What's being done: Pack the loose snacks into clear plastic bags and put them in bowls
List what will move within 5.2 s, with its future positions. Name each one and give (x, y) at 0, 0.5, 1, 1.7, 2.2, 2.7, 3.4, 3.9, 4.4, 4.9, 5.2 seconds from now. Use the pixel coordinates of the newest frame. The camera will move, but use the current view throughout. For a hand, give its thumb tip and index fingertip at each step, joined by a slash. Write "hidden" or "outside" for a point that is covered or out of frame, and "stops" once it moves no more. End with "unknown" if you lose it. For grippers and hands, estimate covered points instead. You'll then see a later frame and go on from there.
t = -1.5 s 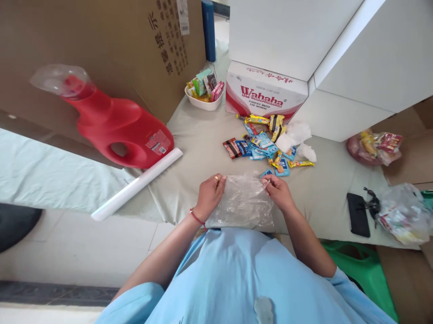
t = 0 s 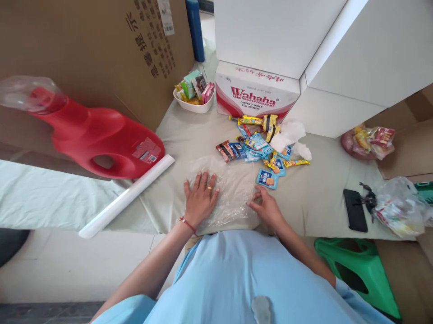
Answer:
clear plastic wrap sheet: (227, 191) (232, 198) (232, 198) (232, 198) (232, 198) (232, 198) (232, 198) (232, 198) (232, 198) (233, 203) (233, 184)
yellow and black snack packets: (270, 125) (270, 125) (271, 126) (274, 123) (277, 121) (250, 197) (261, 184) (234, 190) stops
left hand: (217, 189)/(215, 175) (212, 185)/(213, 172) (212, 186)/(212, 172) (211, 186)/(212, 172) (211, 186)/(212, 172) (213, 191)/(215, 178) (212, 192)/(212, 178) (216, 196)/(218, 181) (212, 198)/(216, 183) (207, 224)/(216, 214) (205, 192)/(207, 198)
right hand: (250, 201)/(252, 188) (278, 167)/(276, 170) (268, 141)/(280, 138) (275, 122)/(286, 123) (271, 125)/(284, 122) (249, 211)/(245, 191) (258, 195)/(258, 185) (237, 198)/(232, 181) (241, 205)/(235, 186) (261, 216)/(255, 215) (257, 187)/(255, 188)

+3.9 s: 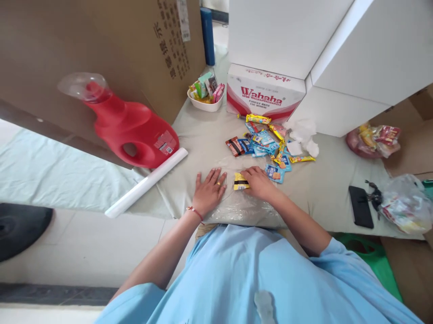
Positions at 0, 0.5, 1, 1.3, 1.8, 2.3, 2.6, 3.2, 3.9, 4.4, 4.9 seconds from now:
clear plastic wrap sheet: (240, 200) (240, 200) (240, 197) (240, 178) (240, 183) (242, 178) (242, 179) (241, 182) (235, 184) (238, 188) (238, 183)
left hand: (225, 186)/(227, 174) (221, 188)/(224, 175) (216, 212)/(225, 203) (216, 182)/(217, 188) (216, 178)/(214, 173) (229, 180)/(236, 175) (242, 186)/(247, 178) (239, 190)/(242, 188) (219, 178)/(227, 179) (228, 190)/(226, 189) (232, 183)/(235, 180)
right hand: (245, 190)/(239, 174) (249, 195)/(243, 177) (268, 206)/(262, 205) (264, 177)/(262, 180) (260, 172)/(262, 177) (250, 160)/(244, 158) (239, 164)/(237, 156) (242, 182)/(239, 181) (244, 185)/(235, 185) (244, 190)/(234, 192) (241, 197)/(231, 191)

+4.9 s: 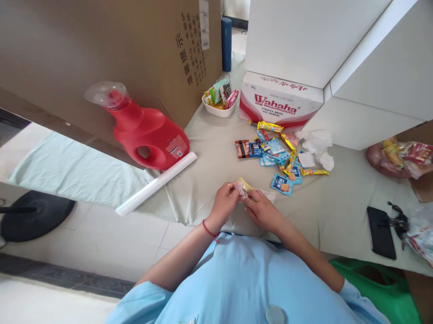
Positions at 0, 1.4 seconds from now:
clear plastic wrap sheet: (245, 191) (247, 200)
left hand: (239, 192)/(242, 189) (243, 200)/(248, 191)
right hand: (247, 208)/(237, 200) (254, 212)/(256, 214)

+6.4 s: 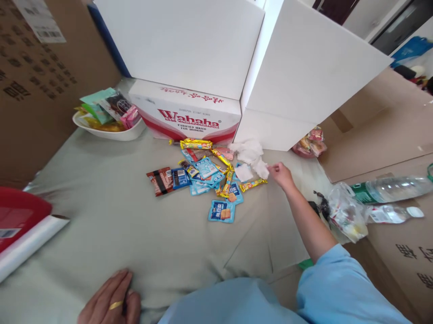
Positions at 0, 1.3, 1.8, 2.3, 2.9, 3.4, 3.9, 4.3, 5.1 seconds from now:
clear plastic wrap sheet: (244, 172) (246, 169) (258, 163) (269, 224) (265, 225) (233, 234) (217, 242) (212, 239) (212, 234)
white bowl of snacks: (110, 120) (110, 120) (110, 120) (107, 120) (139, 166) (157, 162) stops
left hand: (134, 291)/(135, 271) (156, 249)/(165, 249) (168, 225)/(175, 226) (122, 146)/(120, 140) (155, 186)/(156, 185) (204, 255)/(205, 244) (203, 249)/(202, 250) (206, 253)/(207, 254) (187, 232)/(189, 232)
right hand: (267, 167)/(271, 169) (249, 177)/(249, 175) (253, 174)/(253, 175) (266, 232)/(268, 232) (266, 233)/(266, 231) (234, 246)/(235, 244) (217, 252)/(222, 252) (210, 248)/(212, 249) (227, 243)/(234, 229)

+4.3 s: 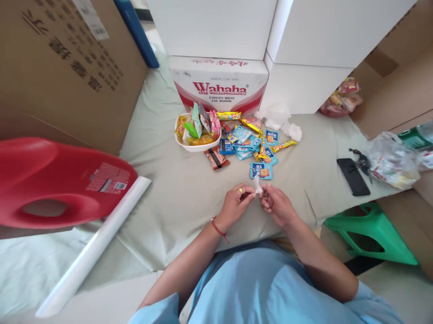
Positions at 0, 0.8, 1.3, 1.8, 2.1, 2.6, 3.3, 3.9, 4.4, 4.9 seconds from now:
clear plastic wrap sheet: (258, 186) (256, 185) (255, 185) (262, 189) (261, 187) (265, 186) (253, 185) (259, 181) (251, 192) (238, 191)
left hand: (257, 194)/(256, 197) (239, 178)/(237, 183) (236, 176)/(236, 177) (242, 186)/(246, 187) (249, 189)/(245, 177) (248, 187)/(245, 187) (247, 187)/(246, 183) (237, 181)/(234, 183) (223, 190)/(222, 194) (232, 200)/(224, 192)
right hand: (261, 187)/(260, 193) (271, 190)/(275, 180) (274, 179)/(273, 187) (277, 179)/(275, 177) (272, 178)/(270, 176) (266, 177)/(268, 172) (248, 193)/(250, 186) (289, 176)/(290, 180) (285, 185)/(289, 175) (236, 194)/(227, 194)

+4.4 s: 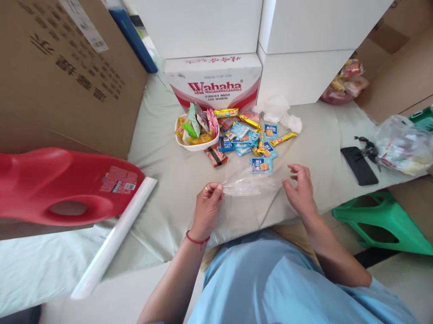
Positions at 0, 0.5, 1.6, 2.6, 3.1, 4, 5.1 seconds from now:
clear plastic wrap sheet: (250, 186) (237, 186) (232, 203) (241, 176) (237, 202) stops
left hand: (222, 185)/(222, 189) (231, 194)/(224, 187) unknown
right hand: (284, 178)/(288, 168) (236, 189)/(227, 189) (240, 188)/(231, 180) (240, 176)/(241, 179) (241, 177)/(246, 184) (255, 177)/(259, 183) (231, 124)/(224, 121)

